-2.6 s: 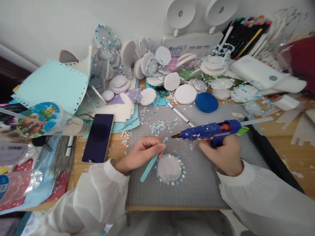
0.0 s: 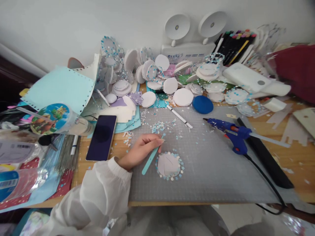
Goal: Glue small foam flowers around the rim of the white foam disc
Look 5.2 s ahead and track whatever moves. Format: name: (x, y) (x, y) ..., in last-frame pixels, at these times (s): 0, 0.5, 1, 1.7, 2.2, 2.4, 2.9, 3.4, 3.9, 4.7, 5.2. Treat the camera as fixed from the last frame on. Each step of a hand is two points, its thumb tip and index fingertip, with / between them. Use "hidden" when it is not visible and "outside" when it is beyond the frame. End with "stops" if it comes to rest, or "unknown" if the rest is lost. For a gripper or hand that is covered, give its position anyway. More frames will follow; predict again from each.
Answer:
teal tweezers: (151, 159) (152, 163) (153, 161) (203, 130) (188, 133) (187, 134) (183, 135) (182, 135) (181, 136) (180, 135) (189, 134)
left hand: (163, 140)/(158, 154) (164, 142)/(160, 155) (161, 140)/(161, 152) (163, 143)/(157, 159) (166, 157)/(155, 166) (165, 156)/(155, 165) (165, 155)/(154, 164) (166, 155)/(155, 164) (166, 155)/(154, 164) (166, 156)/(155, 164) (165, 154)/(148, 156)

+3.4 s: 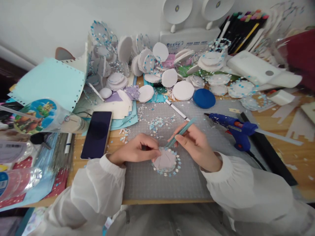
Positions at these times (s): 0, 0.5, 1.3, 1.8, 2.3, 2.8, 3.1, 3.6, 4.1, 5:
teal tweezers: (181, 132) (180, 134) (179, 132) (188, 132) (182, 146) (185, 142) (187, 139) (185, 141) (182, 147) (181, 149)
white foam disc rimmed with small flowers: (166, 161) (166, 163) (167, 162) (161, 166) (161, 165) (165, 170) (165, 171) (160, 168) stops
left hand: (164, 155)/(152, 164) (163, 154)/(151, 164) (164, 155)/(152, 163) (162, 154)/(144, 156) stops
right hand: (175, 136)/(177, 136) (176, 134)/(176, 135) (175, 132)/(176, 134) (179, 137)/(176, 139) (170, 152)/(172, 155) (172, 147)/(175, 151) (174, 144)/(178, 148) (170, 147)/(171, 150) (169, 152)/(169, 154) (170, 153)/(169, 155)

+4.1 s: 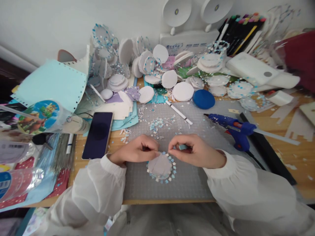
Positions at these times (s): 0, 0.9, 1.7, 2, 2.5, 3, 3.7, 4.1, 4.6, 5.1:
teal tweezers: (182, 147) (182, 149) (197, 128) (198, 129) (181, 137) (185, 140) (181, 139) stops
left hand: (162, 155)/(144, 154) (162, 156)/(144, 156) (161, 156)/(144, 156) (164, 160)/(153, 166) (164, 153)/(154, 155) (160, 143)/(159, 142) (158, 139)/(154, 140) (159, 144)/(155, 142) (160, 141)/(154, 143) (159, 139)/(153, 142)
right hand: (170, 151)/(169, 154) (170, 153)/(169, 155) (179, 129)/(181, 131) (196, 114)/(185, 127) (187, 131)/(181, 134) (184, 141)/(178, 141) (180, 142)/(176, 142) (182, 140)/(177, 139) stops

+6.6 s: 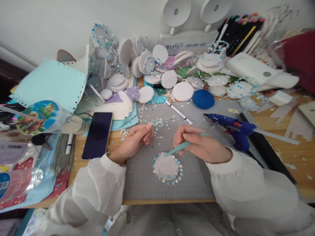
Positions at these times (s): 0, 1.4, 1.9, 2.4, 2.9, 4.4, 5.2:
teal tweezers: (183, 146) (193, 125) (188, 139) (183, 142) (182, 151) (192, 135) (185, 134)
right hand: (183, 134)/(181, 143) (196, 120)/(198, 121) (175, 139)/(179, 138) (172, 141)/(176, 140) (170, 149)/(171, 151) (184, 132)/(190, 131) (179, 130)/(183, 131)

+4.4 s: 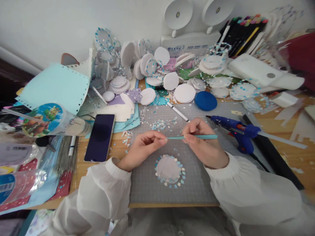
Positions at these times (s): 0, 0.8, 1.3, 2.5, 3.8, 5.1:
teal tweezers: (194, 137) (188, 136) (186, 138) (185, 140) (200, 142) (189, 136)
left hand: (167, 141)/(166, 143) (158, 133)/(161, 135) (161, 136)/(161, 137) (161, 136)/(161, 137) (149, 125)/(149, 126) (156, 132)/(158, 135)
right hand: (186, 135)/(192, 133) (181, 132)/(185, 133) (177, 137)/(182, 136) (175, 140)/(180, 137) (182, 140)/(189, 140) (179, 135)/(184, 134)

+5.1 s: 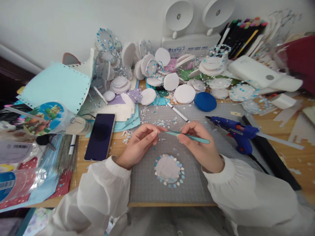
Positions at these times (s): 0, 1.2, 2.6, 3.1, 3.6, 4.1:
teal tweezers: (188, 136) (194, 142) (191, 138) stops
left hand: (156, 132)/(158, 135) (163, 137)/(165, 141) (163, 139)/(165, 142) (165, 141)/(163, 142) stops
right hand: (179, 134)/(184, 134) (185, 140)/(190, 138) (184, 136)/(189, 134) stops

